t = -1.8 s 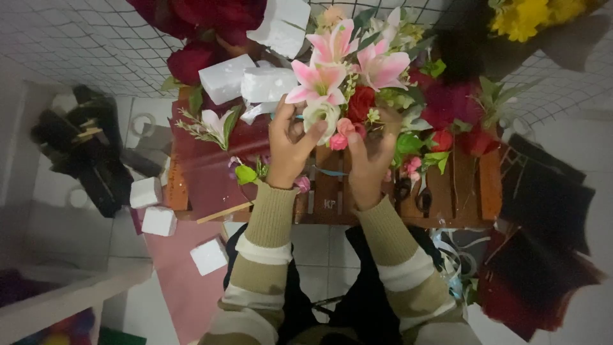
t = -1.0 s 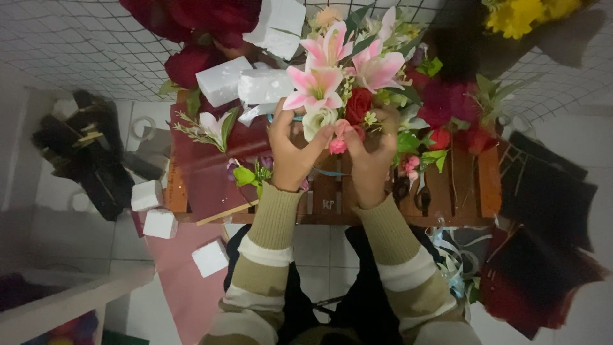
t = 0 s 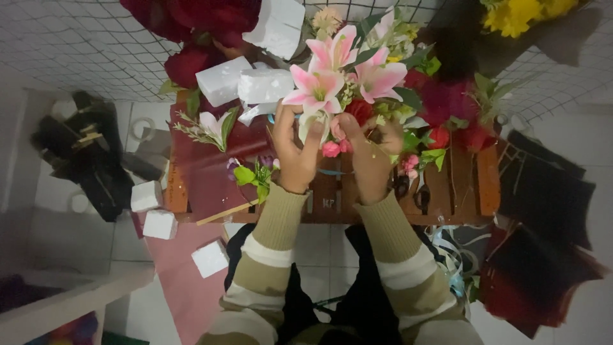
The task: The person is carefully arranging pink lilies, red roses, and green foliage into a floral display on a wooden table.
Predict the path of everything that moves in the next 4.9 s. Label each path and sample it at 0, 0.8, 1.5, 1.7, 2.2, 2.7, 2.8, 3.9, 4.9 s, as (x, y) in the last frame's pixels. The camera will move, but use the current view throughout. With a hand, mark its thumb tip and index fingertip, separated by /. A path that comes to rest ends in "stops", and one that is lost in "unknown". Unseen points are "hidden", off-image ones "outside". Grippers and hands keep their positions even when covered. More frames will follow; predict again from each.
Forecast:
pink lily and rose arrangement: (354, 82) (354, 80) (353, 78) (353, 77) (352, 77) (355, 72) (354, 73) (347, 71) (342, 67)
left hand: (321, 119)/(316, 115) (342, 127)/(333, 108) (336, 130)/(322, 125) (339, 130)/(326, 124) (328, 128)/(323, 128) (321, 116)/(326, 117) (321, 117)/(326, 114) (314, 121)/(319, 115) (319, 117)/(322, 120)
right hand: (341, 118)/(353, 131) (341, 107)/(357, 126) (343, 112)/(360, 130) (343, 110)/(358, 125) (346, 108)/(362, 128) (350, 117)/(371, 110) (356, 115)/(384, 109) (334, 111)/(332, 115) (336, 111)/(334, 110)

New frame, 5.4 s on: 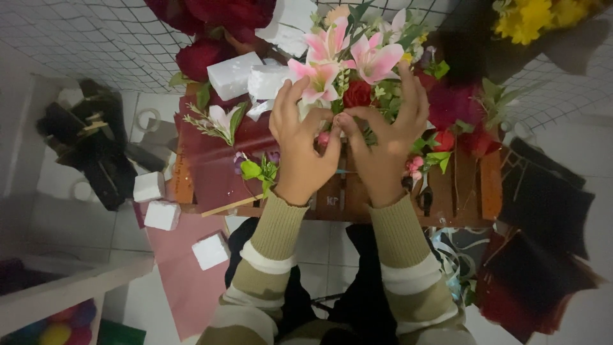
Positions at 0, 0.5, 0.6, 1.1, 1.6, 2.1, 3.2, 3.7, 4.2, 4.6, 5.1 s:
left hand: (334, 128)/(333, 123) (330, 117)/(332, 122) (330, 118)/(333, 123) (318, 131)/(340, 116) (333, 130)/(341, 126) (345, 141)/(344, 127) (341, 128)/(346, 127) (351, 136)/(344, 132) (347, 123)/(345, 126) (346, 121)/(340, 123) (343, 119)/(339, 121)
right hand: (341, 112)/(346, 113) (353, 112)/(351, 115) (355, 109)/(351, 113) (404, 131)/(387, 124) (352, 144)/(357, 136) (356, 137)/(358, 133) (359, 131)/(358, 128) (361, 126)/(361, 135) (352, 133)/(354, 126) (357, 135)/(356, 123) (359, 134)/(355, 122)

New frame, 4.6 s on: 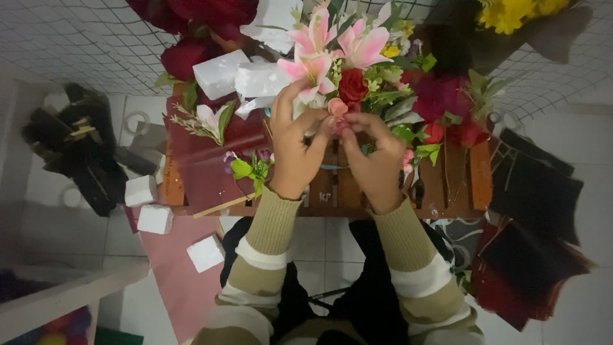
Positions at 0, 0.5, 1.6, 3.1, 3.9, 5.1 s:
pink lily and rose arrangement: (346, 57) (344, 56) (346, 61) (346, 77) (344, 75) (342, 73)
left hand: (334, 115)/(329, 117) (331, 114)/(328, 116) (330, 117)/(328, 121) (323, 114)/(319, 115) (319, 111)/(315, 113) (318, 107)/(314, 111)
right hand: (346, 129)/(345, 117) (348, 128)/(344, 116) (375, 117)/(370, 93) (370, 110)/(363, 100) (356, 117)/(356, 111) (354, 126)/(337, 99)

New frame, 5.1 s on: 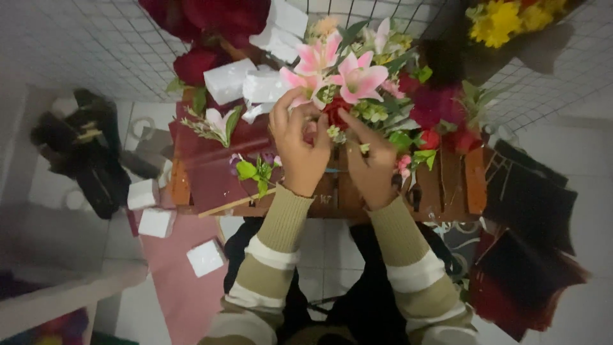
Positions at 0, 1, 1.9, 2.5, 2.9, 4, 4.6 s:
pink lily and rose arrangement: (345, 80) (353, 81) (357, 79) (349, 75) (352, 75) (355, 74) (357, 73)
left hand: (322, 112)/(318, 114) (331, 114)/(324, 115) (324, 129)/(350, 117) (322, 124)/(327, 122) (326, 122)/(329, 121) (323, 118)/(333, 118) (339, 117)/(337, 104)
right hand: (355, 129)/(340, 103) (350, 129)/(356, 113) (348, 128)/(344, 119) (348, 128)/(347, 108) (351, 126)/(351, 109) (351, 128)/(345, 111) (370, 122)/(360, 105)

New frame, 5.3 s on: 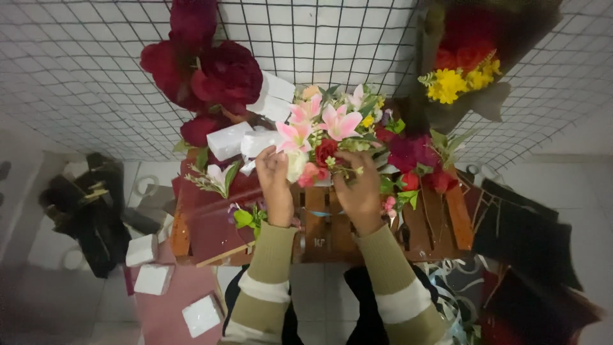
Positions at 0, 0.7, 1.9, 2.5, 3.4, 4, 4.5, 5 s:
pink lily and rose arrangement: (329, 127) (324, 129) (332, 135) (332, 140) (330, 140) (331, 139) (332, 141) (336, 141)
left hand: (282, 156)/(272, 149) (278, 157)/(289, 166) (281, 159)/(288, 158) (275, 156)/(292, 155) (287, 161)/(290, 162) (287, 159)/(290, 161) (288, 159)/(290, 160) (214, 233)/(201, 235)
right hand: (343, 173)/(336, 152) (339, 171)/(333, 155) (343, 166)/(341, 168) (353, 158)/(356, 162) (351, 161)/(347, 160) (344, 174)/(336, 174) (346, 178)/(335, 170) (339, 182)/(338, 172)

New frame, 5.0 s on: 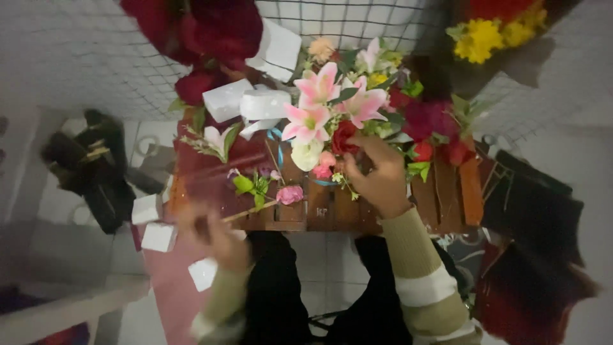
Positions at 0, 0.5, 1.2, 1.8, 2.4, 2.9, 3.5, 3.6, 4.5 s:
pink lily and rose arrangement: (345, 105) (345, 102) (331, 104) (335, 106) (329, 101) (336, 103) (335, 103) (334, 103) (339, 101)
left hand: (211, 201)/(198, 202) (203, 276)/(211, 279) (219, 282)/(223, 286) (209, 227)/(219, 238) (278, 120)/(271, 104) (296, 126)/(273, 103) (289, 129)/(287, 121) stops
right hand: (345, 152)/(345, 140) (348, 148)/(342, 147) (338, 148)/(333, 149) (342, 157)/(336, 148) (344, 150)/(332, 146) (343, 151)/(332, 151) (347, 155)/(336, 148) (348, 156)/(339, 143) (358, 146)/(346, 148)

